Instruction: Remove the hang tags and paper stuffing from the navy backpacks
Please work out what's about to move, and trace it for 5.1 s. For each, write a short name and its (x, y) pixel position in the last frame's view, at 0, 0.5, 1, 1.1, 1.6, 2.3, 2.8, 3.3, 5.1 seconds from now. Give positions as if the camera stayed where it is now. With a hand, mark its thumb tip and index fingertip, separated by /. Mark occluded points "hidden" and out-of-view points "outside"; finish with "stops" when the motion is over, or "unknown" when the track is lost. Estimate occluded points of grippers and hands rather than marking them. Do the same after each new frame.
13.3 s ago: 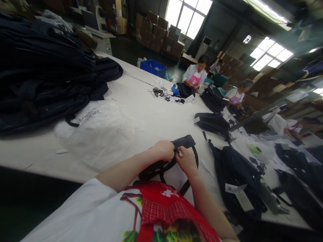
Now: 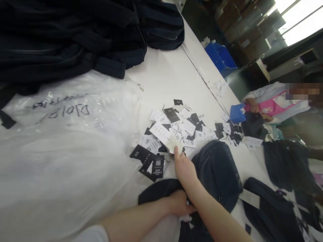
navy backpack: (212, 185) (213, 235) outside stops
wad of crumpled white paper: (186, 218) outside outside outside outside hidden hidden hidden hidden
black and white hang tag set: (167, 138) (155, 183) (150, 208) (151, 210) (157, 220) hidden hidden hidden hidden
right hand: (181, 161)/(177, 148) (166, 217)/(162, 194) outside/(158, 230) (170, 221)/(168, 210) (179, 219)/(175, 212) unknown

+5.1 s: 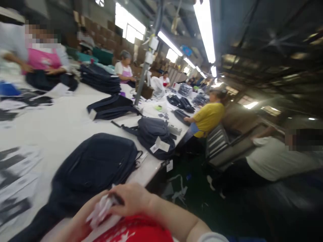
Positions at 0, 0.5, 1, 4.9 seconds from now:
navy backpack: (93, 171) (93, 171) (93, 171) (103, 167)
wad of crumpled white paper: hidden hidden (121, 207) outside
black and white hang tag set: (116, 198) (119, 196) (122, 193) hidden
right hand: (108, 214)/(109, 195) (119, 197)/(116, 193) (124, 197)/(117, 189) (61, 221)/(59, 223)

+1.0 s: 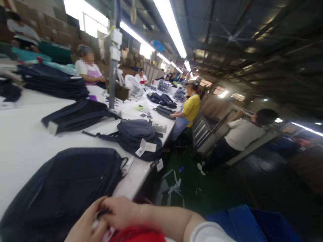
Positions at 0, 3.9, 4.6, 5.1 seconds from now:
navy backpack: (68, 188) (78, 188) (59, 200) (54, 207)
wad of crumpled white paper: (102, 231) outside hidden hidden
left hand: (106, 216)/(110, 199) outside outside unknown
right hand: (104, 217)/(95, 211) outside outside unknown

